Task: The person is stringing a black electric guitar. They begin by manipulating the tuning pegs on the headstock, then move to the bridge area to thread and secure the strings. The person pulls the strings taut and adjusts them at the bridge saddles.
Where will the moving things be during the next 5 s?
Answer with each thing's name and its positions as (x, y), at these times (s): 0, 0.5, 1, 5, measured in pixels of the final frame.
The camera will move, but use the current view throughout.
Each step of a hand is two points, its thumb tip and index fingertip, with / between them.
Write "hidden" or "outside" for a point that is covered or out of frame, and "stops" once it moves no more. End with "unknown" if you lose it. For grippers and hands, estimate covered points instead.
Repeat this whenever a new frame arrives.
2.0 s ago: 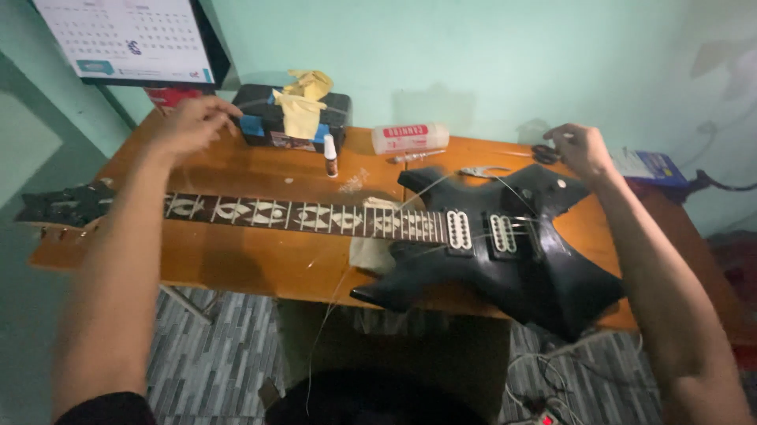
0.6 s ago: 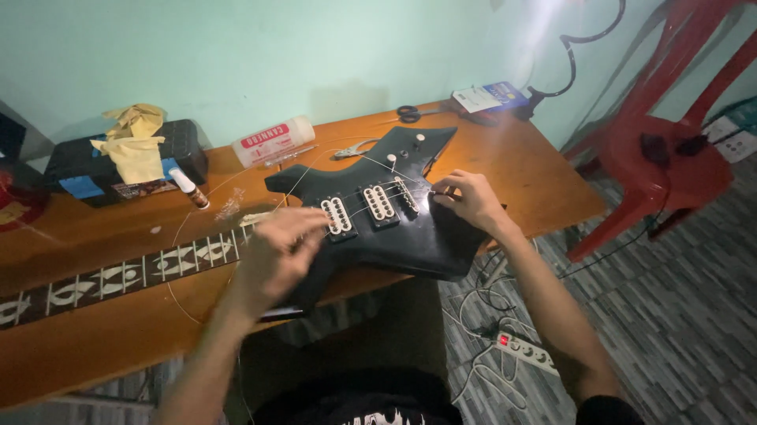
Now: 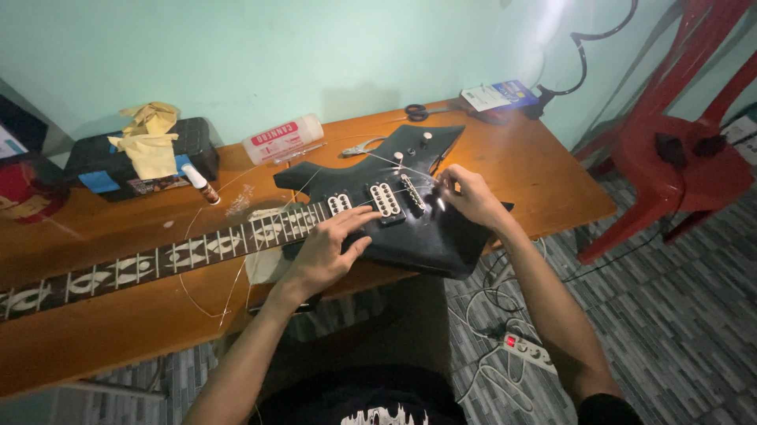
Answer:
thin metal guitar string: (369, 155) (386, 128) (423, 68) (343, 190)
left hand: (370, 236)/(381, 214) (364, 227)/(364, 183) (344, 213)/(324, 155) unknown
right hand: (442, 195)/(443, 185) (439, 120)/(433, 115) (477, 65)/(473, 62) (442, 187)/(445, 189)

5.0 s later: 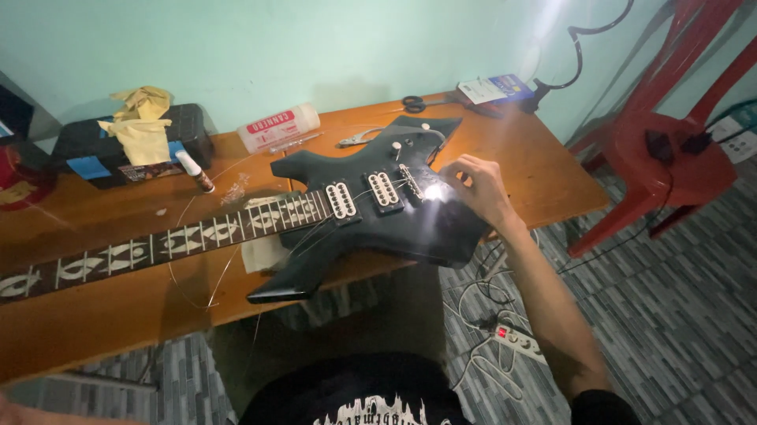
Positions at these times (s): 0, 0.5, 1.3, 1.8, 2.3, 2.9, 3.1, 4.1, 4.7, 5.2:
thin metal guitar string: (343, 179) (341, 177) (324, 236) (334, 187) (327, 198) (343, 240) (343, 235) (364, 190) stops
right hand: (441, 177)/(444, 180) (438, 176)/(439, 173) (444, 171)/(444, 172) (449, 156)/(448, 158) (448, 167)/(451, 160) (442, 163)/(445, 160) (444, 169)/(444, 165) (436, 185)/(437, 183) (438, 177)/(443, 176) (440, 180)/(441, 177)

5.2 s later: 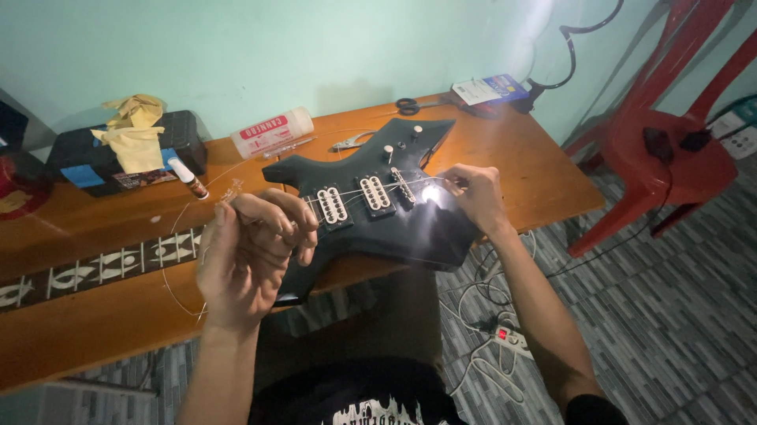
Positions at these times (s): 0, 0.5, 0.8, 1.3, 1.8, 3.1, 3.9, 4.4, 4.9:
thin metal guitar string: (357, 191) (358, 194) (361, 185) (367, 169) (366, 176) (392, 104) (378, 127) (374, 114) (367, 141)
left hand: (231, 206)/(288, 236) (234, 198)/(302, 227) (226, 200)/(297, 223) (226, 204)/(288, 215) (256, 219)/(283, 192) (303, 106)/(331, 112) (277, 157)/(274, 153) (269, 164)/(265, 173) (240, 200)/(245, 204)
right hand: (438, 183)/(439, 179) (432, 181)/(421, 173) (445, 171)/(436, 173) (451, 163)/(444, 162) (444, 177)/(436, 170) (461, 103)/(441, 112) (470, 107)/(460, 126) (484, 81)/(479, 85) (504, 97)/(500, 94)

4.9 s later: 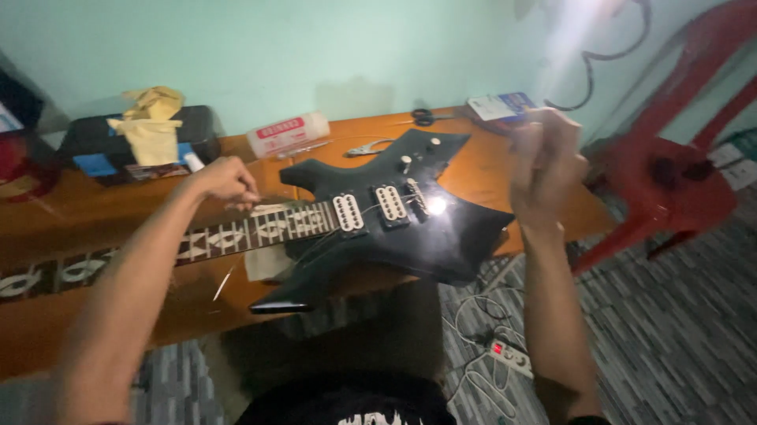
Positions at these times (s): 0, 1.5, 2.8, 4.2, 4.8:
thin metal guitar string: (390, 153) (417, 150) (446, 166) (451, 159) (421, 159)
left hand: (253, 201)/(257, 206) (369, 145)/(378, 145) (427, 169)/(431, 173) (452, 153)/(453, 149) (380, 158)/(384, 145)
right hand: (540, 125)/(534, 121) (458, 199)/(458, 196) (463, 187)/(458, 184) (463, 191)/(457, 190) (463, 189)/(454, 182)

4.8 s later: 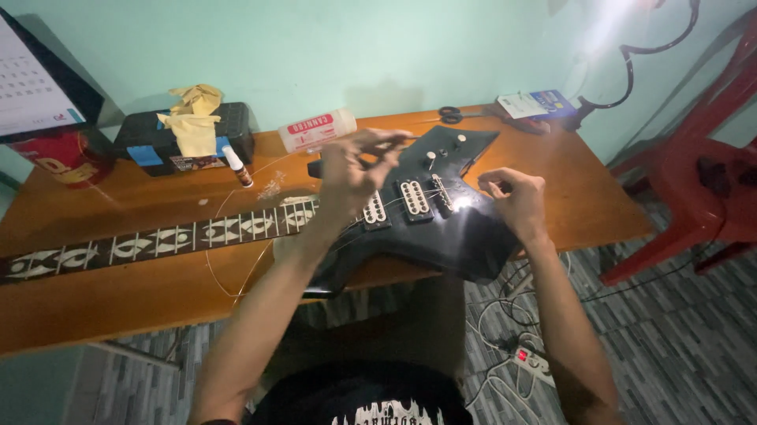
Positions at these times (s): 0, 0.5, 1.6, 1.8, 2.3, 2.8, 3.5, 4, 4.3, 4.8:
thin metal guitar string: (444, 151) (401, 160) (420, 165) (416, 169) (417, 168) (412, 177) stops
left hand: (402, 148)/(406, 135) (310, 160)/(322, 152) (339, 186)/(348, 182) (335, 185)/(344, 181) (334, 185)/(342, 180) (336, 189)/(345, 183) stops
right hand: (487, 184)/(478, 177) (487, 184)/(484, 178) (510, 157)/(507, 156) (498, 163)/(501, 167) (498, 170)/(495, 164) (479, 187)/(478, 178) (480, 179)/(474, 175) (481, 191)/(478, 181) (485, 185)/(480, 175) (482, 192)/(475, 192)

